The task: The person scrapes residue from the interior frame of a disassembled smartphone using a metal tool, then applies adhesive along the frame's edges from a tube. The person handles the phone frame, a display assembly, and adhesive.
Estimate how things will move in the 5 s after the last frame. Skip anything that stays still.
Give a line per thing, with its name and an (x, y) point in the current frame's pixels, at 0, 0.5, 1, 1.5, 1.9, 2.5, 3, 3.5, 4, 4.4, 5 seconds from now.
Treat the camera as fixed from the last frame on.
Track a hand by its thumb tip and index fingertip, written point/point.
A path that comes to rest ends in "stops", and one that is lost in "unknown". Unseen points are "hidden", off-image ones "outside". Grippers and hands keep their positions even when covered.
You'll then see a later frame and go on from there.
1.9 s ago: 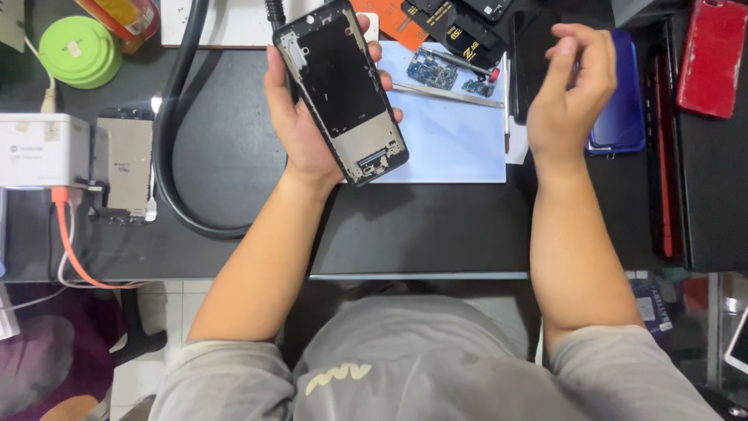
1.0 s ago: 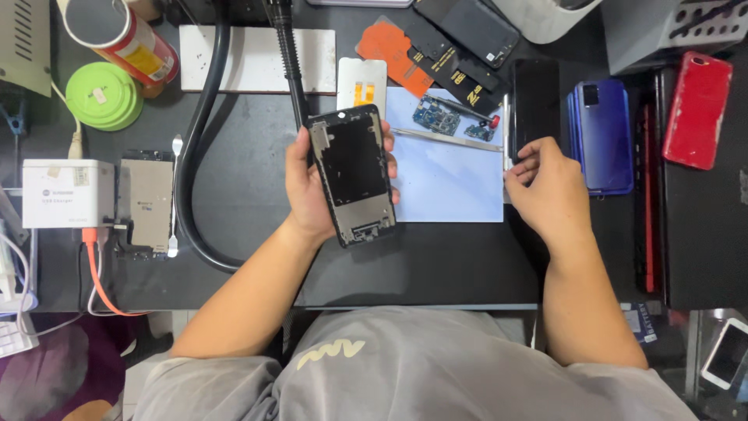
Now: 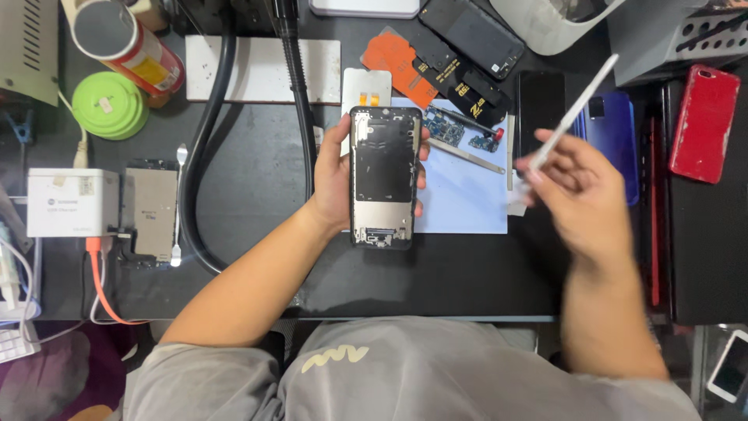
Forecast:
black smartphone frame: (385, 178) (398, 189) (409, 198) (411, 200) (412, 202) (417, 209) (421, 213) (416, 208) (422, 204) (420, 203) (421, 209)
silver metal scraper knife: (568, 122) (524, 156) (521, 169) (506, 184) (499, 189) (491, 194) (491, 198) (493, 193) (514, 173) (458, 185) (488, 179)
left hand: (344, 113)/(425, 132) (368, 125)/(442, 153) (383, 136)/(453, 164) (377, 134)/(451, 160) (372, 138)/(447, 160) (369, 154)/(449, 172) (371, 159)/(451, 178) (371, 149)/(453, 171) (386, 151)/(452, 168) (397, 155)/(443, 179) (391, 140)/(457, 173)
right hand: (534, 176)/(542, 138) (483, 147)/(495, 143) (477, 161)/(486, 156) (460, 165)/(470, 159) (457, 164)/(467, 160) (454, 167)/(462, 166) (454, 170)/(463, 170) (456, 166)/(466, 164) (462, 149)/(472, 133) (446, 147)/(455, 146) (464, 147)/(467, 150)

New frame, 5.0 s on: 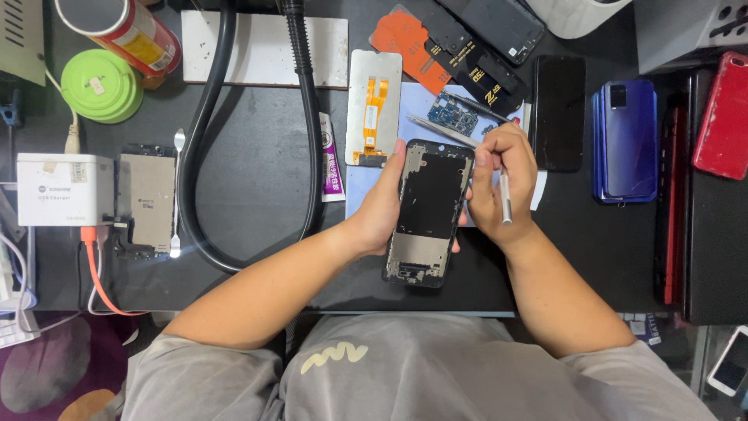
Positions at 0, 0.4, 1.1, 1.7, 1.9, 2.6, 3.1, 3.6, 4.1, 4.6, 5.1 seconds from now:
black smartphone frame: (429, 214) (427, 211) (420, 203) (413, 192) (418, 196) (417, 198) (411, 194) (419, 195) stops
silver metal scraper knife: (504, 187) (506, 191) (498, 210) (510, 220) (543, 171) (558, 162) (567, 159) (549, 165) (531, 179) (481, 210) (479, 210)
left hand: (399, 139)/(468, 176) (395, 136)/(466, 173) (378, 132)/(456, 157) (365, 123)/(447, 142) (371, 127)/(454, 154) (371, 126)/(455, 152) (364, 119)/(449, 140) (372, 128)/(450, 144) (369, 140)/(451, 147) (361, 155)/(430, 145) (367, 159)/(428, 148)
right hand: (479, 151)/(481, 154) (473, 160)/(473, 161) (460, 184)/(466, 186) (478, 192)/(477, 193) (503, 164)/(491, 171) (523, 161)/(519, 188) (504, 152)/(501, 151) (526, 143)/(489, 151) (493, 150)/(497, 153) (451, 177)/(466, 178) (446, 177)/(460, 177)

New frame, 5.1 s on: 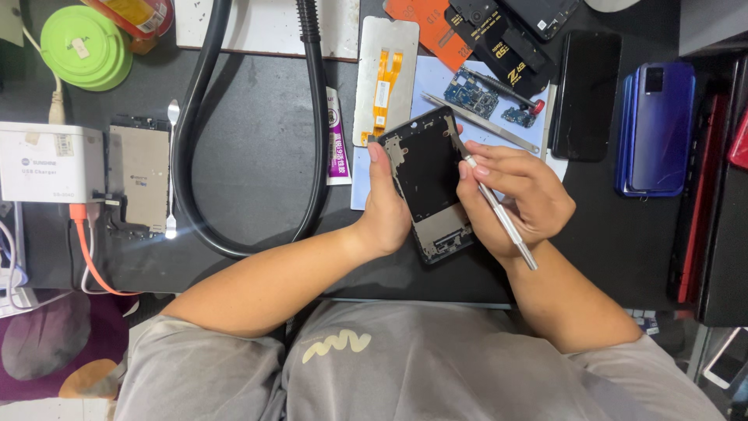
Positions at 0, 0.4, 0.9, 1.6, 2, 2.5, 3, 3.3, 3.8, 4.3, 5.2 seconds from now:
black smartphone frame: (430, 185) (430, 185) (430, 186) (432, 186) (437, 186) (439, 188) (434, 183) (423, 159) (462, 192) (439, 214) (432, 209)
silver metal scraper knife: (496, 203) (491, 204) (488, 205) (488, 205) (488, 197) (522, 177) (520, 172) (499, 235) (539, 271) (502, 280) (442, 186)
left hand: (376, 143)/(442, 133) (374, 146)/(438, 137) (376, 149)/(440, 137) (380, 151)/(441, 139) (386, 153)/(448, 143) (395, 157)/(460, 140) (387, 143)/(454, 140) (358, 139)/(428, 115) (419, 180)/(393, 114) (418, 238)/(437, 213) (413, 231)/(426, 204)
right hand: (461, 166)/(477, 168) (458, 166)/(476, 168) (457, 169)/(476, 169) (458, 162)/(472, 165) (458, 158)/(476, 161) (475, 146)/(503, 167) (471, 147)/(508, 153) (439, 205)/(489, 229) (495, 221)/(529, 261) (458, 244)/(491, 270) (438, 183)/(430, 174)

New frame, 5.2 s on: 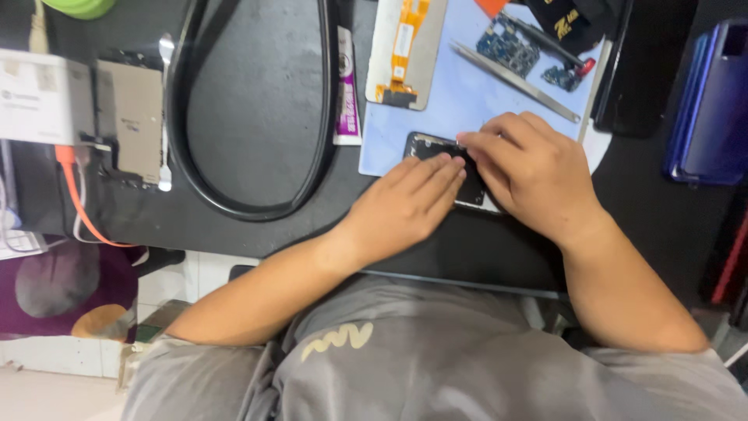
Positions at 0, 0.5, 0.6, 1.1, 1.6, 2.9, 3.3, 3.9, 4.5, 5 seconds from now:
silver metal scraper knife: (479, 151) (482, 143) (482, 144) (477, 142) (477, 141) (482, 144) (481, 144) (482, 144) (482, 142) (475, 130)
right hand: (475, 147)/(467, 135) (469, 154)/(461, 139) (470, 156)/(462, 139) (467, 152)/(461, 137) (461, 152)/(456, 139) (471, 156)/(466, 141) (471, 156)/(462, 140) (470, 158)/(461, 142) (463, 151)/(466, 145) (439, 138)/(436, 125)

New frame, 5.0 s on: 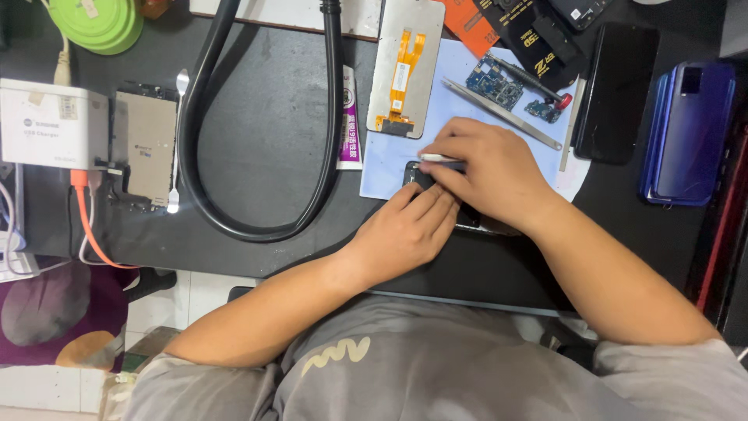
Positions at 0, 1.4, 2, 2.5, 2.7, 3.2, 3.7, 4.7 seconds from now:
silver metal scraper knife: (465, 161) (479, 145) (471, 149) (472, 168) (479, 175) (452, 164) (456, 146) (511, 182)
right hand: (432, 168)/(430, 156) (445, 149)/(463, 153) (425, 163)/(448, 159) (451, 177)/(447, 153) (459, 181)/(457, 165) (438, 170)/(441, 158) (414, 161)/(431, 138) (489, 190)/(479, 178)

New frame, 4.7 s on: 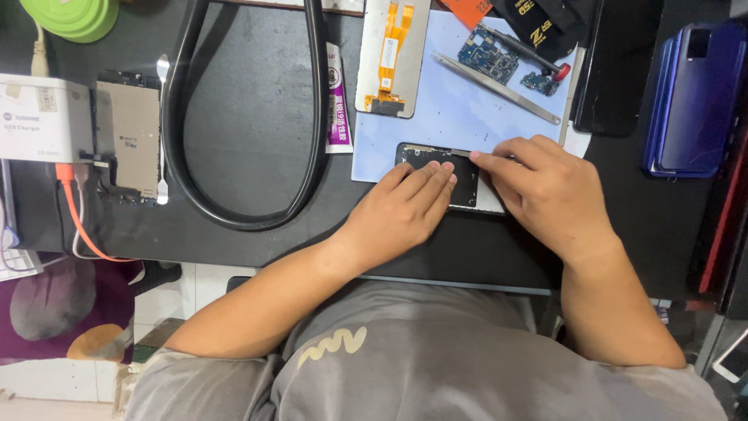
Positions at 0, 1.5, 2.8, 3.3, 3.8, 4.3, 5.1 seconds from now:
silver metal scraper knife: (508, 159) (472, 150) (467, 148) (427, 135) (544, 171) (551, 173) (533, 167)
right hand: (485, 169)/(475, 156) (449, 163)/(433, 147) (427, 155)/(424, 127) (416, 143)/(419, 130) (518, 171)/(526, 154) (524, 173)/(526, 165) (513, 170)/(512, 164)

